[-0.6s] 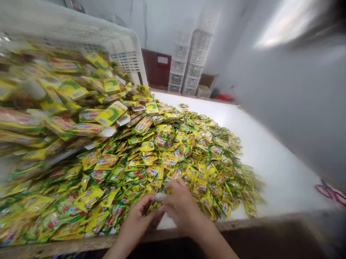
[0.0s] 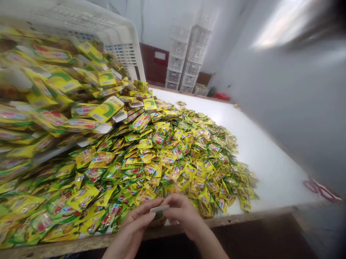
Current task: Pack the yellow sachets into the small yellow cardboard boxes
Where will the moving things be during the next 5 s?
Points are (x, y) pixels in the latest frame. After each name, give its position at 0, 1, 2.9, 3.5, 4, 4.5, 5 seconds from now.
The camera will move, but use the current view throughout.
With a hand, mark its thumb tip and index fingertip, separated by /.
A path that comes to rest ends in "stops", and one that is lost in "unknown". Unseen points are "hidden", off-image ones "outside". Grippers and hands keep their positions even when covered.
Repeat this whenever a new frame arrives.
small yellow cardboard box: (82, 125) (82, 125) (82, 125) (82, 125) (83, 128) (140, 180) (161, 199)
bunch of yellow sachets: hidden hidden (174, 178) (151, 193) (160, 205) (180, 181) (171, 189)
left hand: (155, 213)/(161, 203) (159, 197)/(158, 197) unknown
right hand: (163, 212)/(164, 208) (159, 197)/(163, 197) (169, 182)/(174, 173) (149, 201)/(156, 194) (156, 209)/(157, 204) (177, 183)/(175, 179) (173, 193)/(171, 197)

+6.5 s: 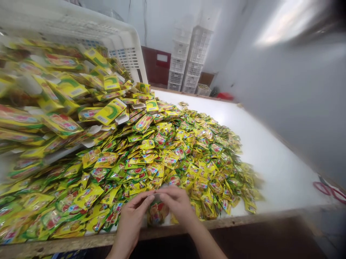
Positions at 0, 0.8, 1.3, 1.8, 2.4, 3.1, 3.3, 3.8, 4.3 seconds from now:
small yellow cardboard box: (144, 123) (144, 123) (144, 123) (144, 123) (145, 125) (158, 197) (162, 202) (157, 207) (156, 209)
bunch of yellow sachets: hidden hidden (199, 171) (188, 167) (200, 169) (167, 183) (165, 187) (157, 195) hidden
left hand: (154, 196)/(154, 192) (155, 209)/(159, 202) unknown
right hand: (162, 193)/(156, 194) (165, 203)/(159, 198) (198, 172)/(194, 167) (186, 168)/(187, 167) (196, 167)/(197, 164) (172, 184)/(166, 181) (172, 188)/(166, 182) (160, 192)/(157, 193) (163, 195)/(163, 196)

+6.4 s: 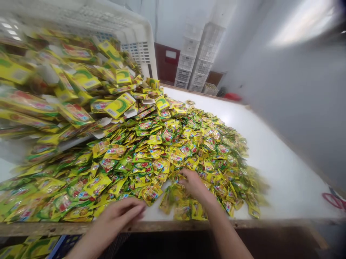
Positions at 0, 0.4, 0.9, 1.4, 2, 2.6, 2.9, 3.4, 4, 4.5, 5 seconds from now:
small yellow cardboard box: (77, 115) (77, 115) (77, 115) (72, 115) (164, 185) (166, 196) (166, 197) (164, 203) stops
bunch of yellow sachets: (179, 180) (182, 179) (172, 188) (169, 208) (184, 170) (173, 187) (168, 192) (166, 193) hidden hidden hidden
left hand: (154, 198)/(157, 200) (177, 180)/(178, 185) (169, 186)/(167, 189) (101, 126)/(98, 121) (161, 190)/(163, 178) (169, 198)/(167, 190) (169, 200)/(166, 197) (169, 204)/(170, 192) (171, 206)/(171, 195) (165, 201)/(169, 191) (163, 192)/(164, 186)
right hand: (181, 180)/(177, 174) (185, 181)/(180, 175) (172, 186)/(173, 184) (172, 204)/(170, 205) (182, 172)/(181, 171) (176, 190)/(171, 189) (173, 196)/(170, 197) (170, 193)/(169, 191) (166, 198)/(166, 200) (172, 193)/(170, 189) (170, 191)/(166, 189)

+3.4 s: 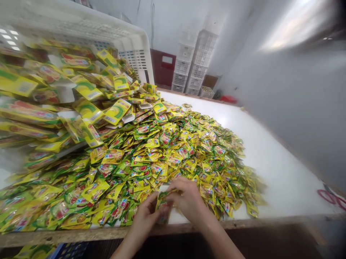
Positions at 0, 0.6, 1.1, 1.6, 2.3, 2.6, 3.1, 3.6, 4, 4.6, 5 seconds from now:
left hand: (169, 206)/(170, 194) (170, 208)/(170, 197) (165, 203)/(168, 193) (162, 194)/(163, 189) (163, 196)/(166, 195) (164, 204)/(165, 198) (168, 202)/(168, 190) (167, 207)/(171, 197) (166, 208)/(168, 194) (167, 206)/(168, 190) (166, 206)/(166, 189)
right hand: (169, 196)/(167, 193) (165, 201)/(165, 202) (171, 195)/(169, 191) (169, 193)/(165, 191) (165, 195)/(169, 195) (166, 201)/(168, 199) (171, 196)/(170, 197) (173, 204)/(172, 201) (174, 204)/(172, 203) (176, 199)/(173, 203) (174, 198)/(171, 200)

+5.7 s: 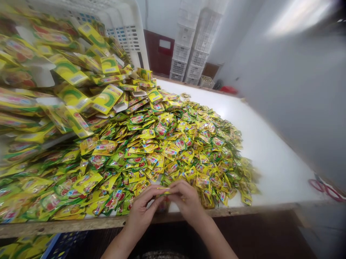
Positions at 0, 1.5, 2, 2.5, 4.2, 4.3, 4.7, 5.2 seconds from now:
small yellow cardboard box: (79, 124) (79, 124) (79, 124) (79, 124) (61, 122) (82, 131) (162, 188) (162, 193)
bunch of yellow sachets: hidden hidden (172, 150) (201, 166) hidden (168, 197) (170, 181) (162, 191)
right hand: (171, 195)/(168, 194) (172, 197)/(168, 198) (171, 154)/(174, 147) (197, 166)/(199, 163) unknown

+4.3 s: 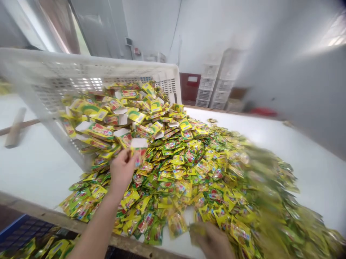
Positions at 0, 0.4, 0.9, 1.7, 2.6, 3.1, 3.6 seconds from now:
small yellow cardboard box: (138, 153) (192, 220) (192, 226) (191, 236) (185, 240) outside hidden
bunch of yellow sachets: (198, 233) (201, 213) (193, 223) hidden hidden hidden hidden
left hand: (143, 156)/(140, 155) (195, 222)/(196, 219) (196, 234)/(198, 228) (187, 222)/(188, 215) (187, 236)/(192, 228) outside (133, 172)/(130, 167)
right hand: (199, 225)/(196, 218) (202, 214)/(197, 209) (199, 224)/(197, 226) (196, 223)/(191, 220) (195, 235)/(189, 230) unknown

